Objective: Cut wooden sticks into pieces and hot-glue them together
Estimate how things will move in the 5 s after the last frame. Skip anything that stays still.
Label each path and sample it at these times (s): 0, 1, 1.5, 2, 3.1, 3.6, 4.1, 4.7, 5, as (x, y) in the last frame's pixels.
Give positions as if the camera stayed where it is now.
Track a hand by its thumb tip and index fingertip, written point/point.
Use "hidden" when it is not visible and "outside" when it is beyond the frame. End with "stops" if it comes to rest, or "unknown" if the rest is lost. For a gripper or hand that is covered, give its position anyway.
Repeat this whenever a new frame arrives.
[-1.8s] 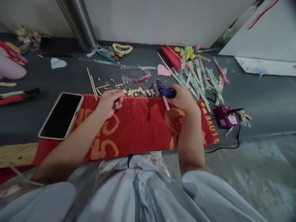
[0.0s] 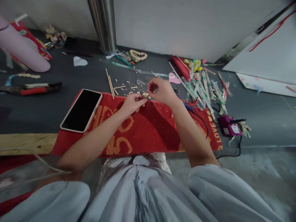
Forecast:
short wooden stick piece: (149, 92) (152, 99) hidden hidden hidden hidden hidden hidden hidden
left hand: (146, 100)/(146, 102) (147, 96)/(146, 97) (147, 99)/(147, 100) (149, 99)/(146, 100) (150, 98)/(146, 97) (147, 97)/(147, 96) (146, 97)/(146, 98) stops
right hand: (150, 91)/(148, 90) (153, 99)/(151, 94) (153, 99)/(150, 97) (153, 99)/(152, 97) (151, 98)/(150, 99) stops

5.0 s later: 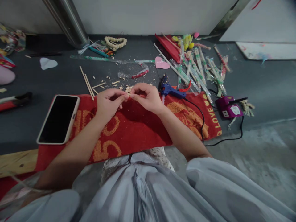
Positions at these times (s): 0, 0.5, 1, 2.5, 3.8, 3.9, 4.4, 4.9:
left hand: (128, 95)/(127, 96) (127, 96)/(127, 98) (132, 92)/(128, 96) (131, 96)/(128, 100) (129, 94)/(127, 93) (130, 96)/(127, 93) (135, 99)/(131, 97) (133, 95)/(126, 98)
right hand: (127, 94)/(130, 96) (128, 96)/(130, 99) (129, 95)/(127, 93) (130, 98)/(130, 99) (140, 85)/(145, 89) (140, 87)/(144, 88) (132, 97)/(129, 95) (131, 97)/(133, 95)

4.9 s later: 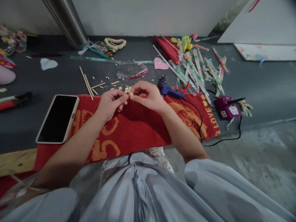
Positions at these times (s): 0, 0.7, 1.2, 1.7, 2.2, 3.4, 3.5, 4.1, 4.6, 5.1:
left hand: (132, 95)/(125, 98) (114, 85)/(110, 85) (131, 98)/(130, 97) (130, 96)/(131, 97) (132, 98)/(129, 98) stops
right hand: (129, 97)/(131, 95) (132, 95)/(132, 93) (134, 97)/(128, 96) (145, 85)/(139, 85) (132, 97)/(128, 95) (128, 99)/(128, 97) (128, 98)/(128, 97) (127, 99)/(128, 96) (128, 98)/(128, 96) (129, 97)/(127, 97)

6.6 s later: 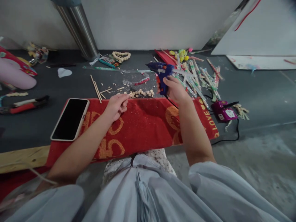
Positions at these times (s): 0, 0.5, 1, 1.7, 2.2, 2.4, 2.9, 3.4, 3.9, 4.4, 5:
blue hot glue gun: (162, 71) (150, 80) (148, 85) (148, 85) (153, 78) (155, 79) (149, 86) stops
small wooden piece cluster: (129, 95) (131, 96) (142, 105) (142, 106) (134, 98) (128, 94) (122, 89) stops
left hand: (131, 96)/(128, 99) (133, 97)/(129, 100) (146, 106)/(137, 107) (144, 108)/(139, 107) (136, 101)/(133, 100) (129, 96)/(126, 94) (121, 92)/(120, 90) stops
right hand: (161, 78)/(157, 82) (144, 95)/(144, 91) (142, 106)/(137, 96) (142, 106)/(139, 97) (150, 90)/(143, 92) (153, 87)/(146, 95) (149, 93)/(147, 103) (147, 95)/(148, 105) stops

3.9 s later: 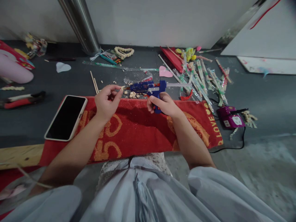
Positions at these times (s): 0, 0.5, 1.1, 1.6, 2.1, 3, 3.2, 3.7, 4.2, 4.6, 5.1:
blue hot glue gun: (150, 88) (150, 88) (150, 88) (149, 88) (151, 87) (168, 91) (165, 91) (171, 92) stops
small wooden piece cluster: (123, 88) (123, 89) (123, 88) (122, 89) (123, 89) (132, 98) (134, 100) stops
left hand: (121, 92)/(120, 89) (121, 92)/(121, 89) (121, 92)/(121, 89) (121, 91)/(120, 89) (122, 92)/(121, 90) (131, 100)/(131, 99) (132, 102)/(132, 101) (132, 102)/(133, 101) (132, 101)/(132, 100) (131, 101)/(131, 100) (133, 103)/(134, 100)
right hand: (148, 97)/(150, 107) (148, 97)/(151, 107) (148, 97)/(151, 107) (148, 97)/(151, 108) (149, 96)/(150, 106) (173, 96)/(172, 89) (168, 90)/(165, 87) (159, 86)/(159, 84) (141, 94)/(142, 93) (139, 98)/(139, 92) (142, 100)/(137, 94)

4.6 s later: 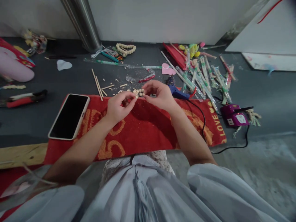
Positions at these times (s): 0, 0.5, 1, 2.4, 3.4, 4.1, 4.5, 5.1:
left hand: (134, 100)/(135, 98) (137, 101)/(137, 98) (137, 102)/(137, 99) (136, 100)/(137, 99) (134, 98)/(134, 95) (135, 100)/(135, 98) (135, 98)/(135, 95) (139, 95)/(136, 100)
right hand: (143, 96)/(142, 90) (145, 99)/(140, 92) (143, 96)/(143, 93) (144, 98)/(142, 98) (139, 98)/(139, 98) stops

